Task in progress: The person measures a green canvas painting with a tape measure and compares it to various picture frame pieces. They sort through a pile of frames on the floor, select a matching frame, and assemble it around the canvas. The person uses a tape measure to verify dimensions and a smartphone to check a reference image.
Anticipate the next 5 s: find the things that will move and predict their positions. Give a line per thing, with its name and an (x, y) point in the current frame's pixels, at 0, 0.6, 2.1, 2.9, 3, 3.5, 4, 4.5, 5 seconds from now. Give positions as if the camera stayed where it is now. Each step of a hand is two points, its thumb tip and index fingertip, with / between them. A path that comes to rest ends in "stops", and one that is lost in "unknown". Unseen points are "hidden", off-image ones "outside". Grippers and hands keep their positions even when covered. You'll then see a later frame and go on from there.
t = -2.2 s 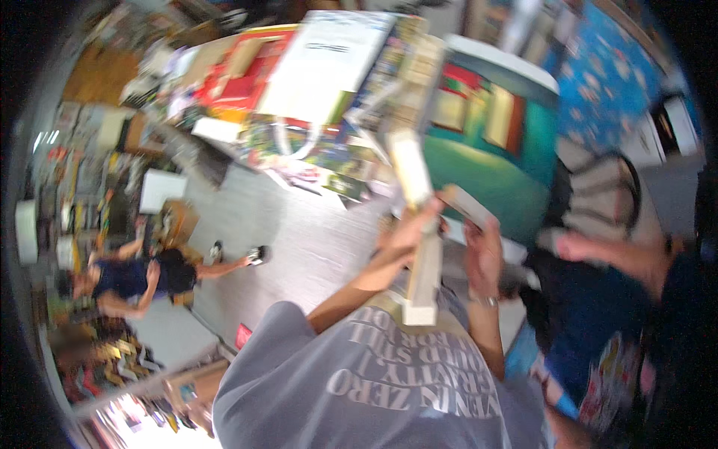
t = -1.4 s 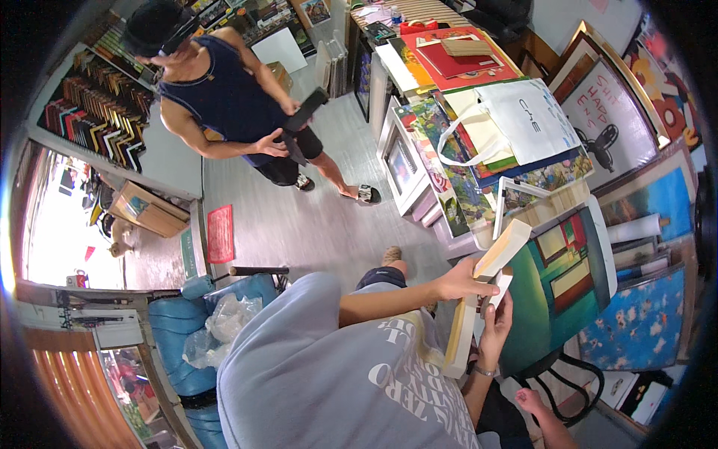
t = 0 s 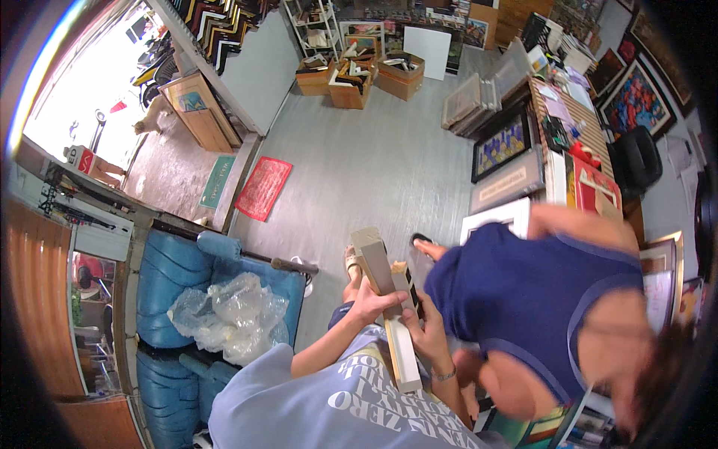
cream L-shaped frame corner sample: (388, 305) (316, 142) (285, 46) (273, 59) (273, 62) (288, 57) (298, 57) (296, 54) (296, 51)
short cream moulding piece with black patches: (406, 290) (323, 122) (288, 46) (277, 59) (277, 61) (291, 55) (300, 54) stops
stack of mat board samples with green top: hidden hidden (316, 39) (316, 39) (316, 39) (316, 39) (322, 38) (330, 35) (308, 57)
left hand: (404, 296)/(400, 269) (326, 130)/(326, 128) (289, 44)/(289, 47) (278, 57)/(278, 60) (278, 59)/(278, 62) (292, 54)/(292, 56) (301, 53)/(302, 54) (297, 50)/(300, 51) (295, 49)/(299, 51)
right hand: (407, 310)/(412, 292) (323, 130)/(333, 117) (324, 43)/(327, 47) (298, 56)/(303, 58) (298, 52)/(304, 52) (303, 42)/(316, 36) (318, 44)/(326, 33) (327, 33)/(333, 31) (306, 58)/(317, 55)

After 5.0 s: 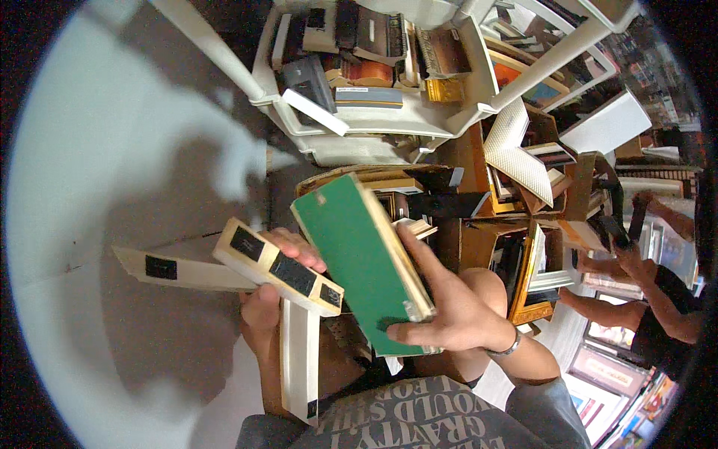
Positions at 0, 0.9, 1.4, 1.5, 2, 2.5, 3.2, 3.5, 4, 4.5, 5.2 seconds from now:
cream L-shaped frame corner sample: (286, 297) (286, 316) (275, 341) (278, 339) (277, 320) (271, 309) (282, 298) (286, 298) (287, 294) (286, 292) (291, 288)
short cream moulding piece with black patches: (279, 267) (266, 287) (244, 312) (250, 307) (254, 288) (253, 277) (277, 263) (279, 265) (279, 259) (276, 259) (281, 255)
stack of mat board samples with green top: (361, 264) (356, 289) (356, 290) (356, 290) (371, 243) (391, 171) (418, 50) stops
small white moulding strip: (314, 111) (314, 111) (314, 111) (314, 111) (314, 111) (314, 111) (314, 111) (363, 2) hidden hidden hidden
short black moulding piece: (307, 83) (307, 83) (307, 83) (307, 83) (307, 83) (307, 83) (307, 83) (307, 83) (310, 83) (361, 45) (366, 69)
left hand: (267, 292)/(290, 246) (249, 321)/(274, 268) (241, 353)/(249, 290) (240, 352)/(252, 287) (240, 317)/(259, 260) (241, 305)/(258, 250) (275, 283)/(275, 237) (277, 282)/(278, 238) (274, 275)/(273, 233) (273, 275)/(272, 232) (278, 269)/(276, 229)
right hand: (394, 334)/(410, 227) (382, 340)/(393, 254) unknown

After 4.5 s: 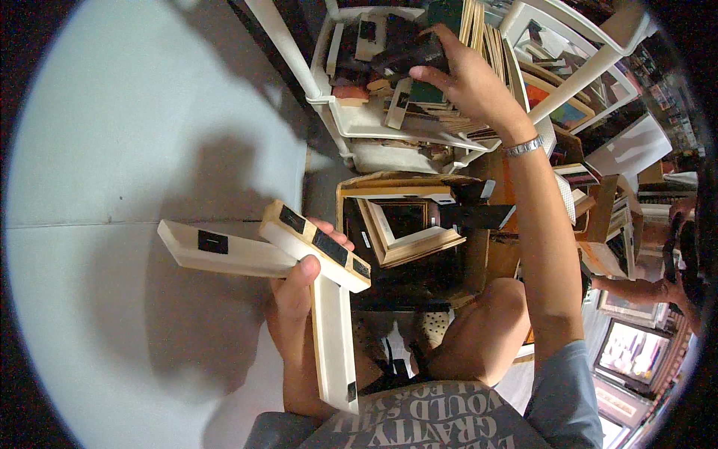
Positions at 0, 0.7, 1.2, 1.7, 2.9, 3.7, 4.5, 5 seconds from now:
cream L-shaped frame corner sample: (322, 278) (326, 277) (338, 285) (332, 283) (334, 272) (337, 255) (328, 260) (305, 248)
short cream moulding piece with black patches: (316, 246) (321, 244) (342, 252) (333, 252) (341, 243) (348, 231) (332, 227) (307, 215)
short black moulding piece: (408, 58) (412, 80) (364, 211) (354, 216) (359, 209) (366, 199) (353, 197) (365, 201)
left hand: (313, 259)/(314, 221) (317, 255)/(317, 219) (325, 270)/(345, 225) (318, 268)/(321, 222) (330, 259)/(330, 215) (341, 242)/(341, 205) (322, 243)/(309, 192) (303, 219)/(300, 199)
right hand: (413, 71)/(425, 39) (439, 99)/(434, 69) (398, 238)/(394, 211) (385, 269)/(381, 221) (394, 237)/(395, 205) (381, 241)/(389, 198) (363, 242)/(370, 196) (366, 240)/(379, 195)

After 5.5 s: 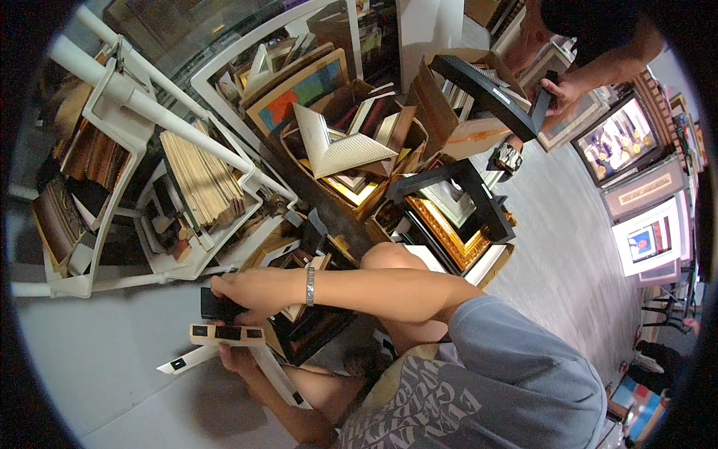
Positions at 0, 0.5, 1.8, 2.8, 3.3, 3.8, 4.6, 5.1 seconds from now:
cream L-shaped frame corner sample: (249, 352) (243, 350) (248, 337) (242, 322) (243, 326) (260, 327) (262, 328) (264, 319)
short cream moulding piece with black patches: (227, 335) (218, 333) (225, 318) (232, 306) (233, 309) (245, 309) (247, 310) (255, 305)
short black moulding piece: (222, 305) (213, 303) (230, 296) (237, 280) (238, 282) (248, 280) (253, 281) (267, 270)
left hand: (220, 345)/(218, 323) (208, 340)/(208, 320) (217, 329)/(219, 307) (223, 307)/(230, 286) (226, 310)/(232, 287) (227, 318)/(232, 294) (236, 321)/(238, 296) (249, 316)/(242, 290)
right hand: (240, 321)/(226, 292) (228, 318)/(221, 286) (477, 164)/(460, 147) unknown

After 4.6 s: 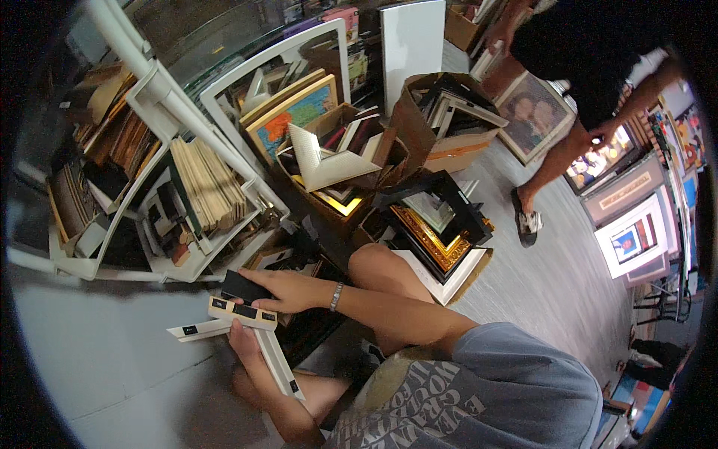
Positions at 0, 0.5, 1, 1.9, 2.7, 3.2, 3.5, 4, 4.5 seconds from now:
cream L-shaped frame corner sample: (256, 331) (258, 321) (258, 316) (246, 320) (249, 317) (257, 313) (253, 302) (265, 298) (264, 299)
short cream moulding piece with black patches: (242, 313) (251, 307) (243, 296) (237, 299) (233, 288) (243, 286) (249, 281) (261, 276) (264, 276)
short black moulding piece: (247, 288) (261, 277) (266, 277) hidden (188, 262) stops
left hand: (231, 323)/(233, 300) (244, 316)/(238, 293) (249, 302)/(240, 290) (232, 301)/(226, 291) (238, 298)/(234, 288) (242, 292)/(247, 290) (251, 287)/(256, 289) (266, 287)/(262, 293) (268, 289)/(264, 293)
right hand: (258, 306)/(243, 268) (264, 298)/(251, 260) (263, 302)/(251, 271) (151, 236)/(155, 190) (250, 306)/(237, 279) (257, 308)/(264, 288) (266, 305)/(270, 283) (279, 289)/(282, 283) (281, 290)/(284, 283)

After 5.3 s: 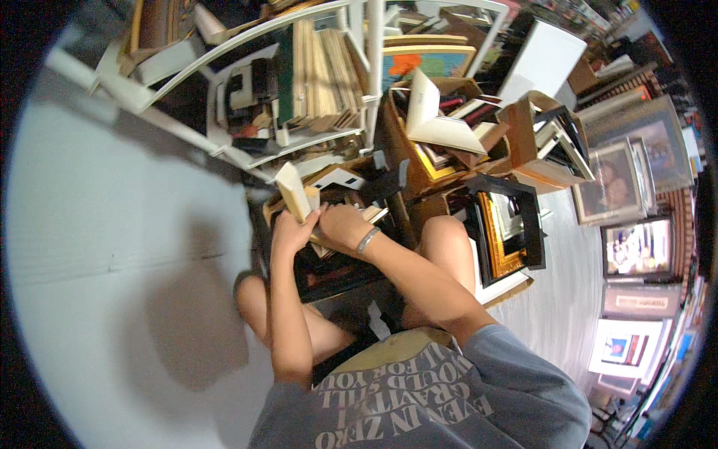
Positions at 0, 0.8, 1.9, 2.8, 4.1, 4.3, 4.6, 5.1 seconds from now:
cream L-shaped frame corner sample: (307, 216) (300, 215) (299, 214) (298, 212) (294, 214) (289, 212) (294, 217) (281, 217)
short cream moulding piece with black patches: (313, 199) (307, 199) (305, 200) (308, 199) (291, 191) (289, 192) (297, 197) (288, 202)
left hand: (320, 211)/(311, 209) (315, 211)/(307, 208) (318, 213)/(306, 206) (315, 213)/(307, 212) (302, 196)/(284, 190) (300, 194)/(283, 190) (303, 201)/(285, 195) (294, 208)/(277, 199)
right hand: (327, 225)/(330, 215) (321, 224)/(326, 212) (319, 223)/(322, 214) (322, 226)/(325, 210) (340, 205)/(347, 196) (400, 217)/(406, 202) (499, 258)/(511, 245) (523, 271)/(525, 276)

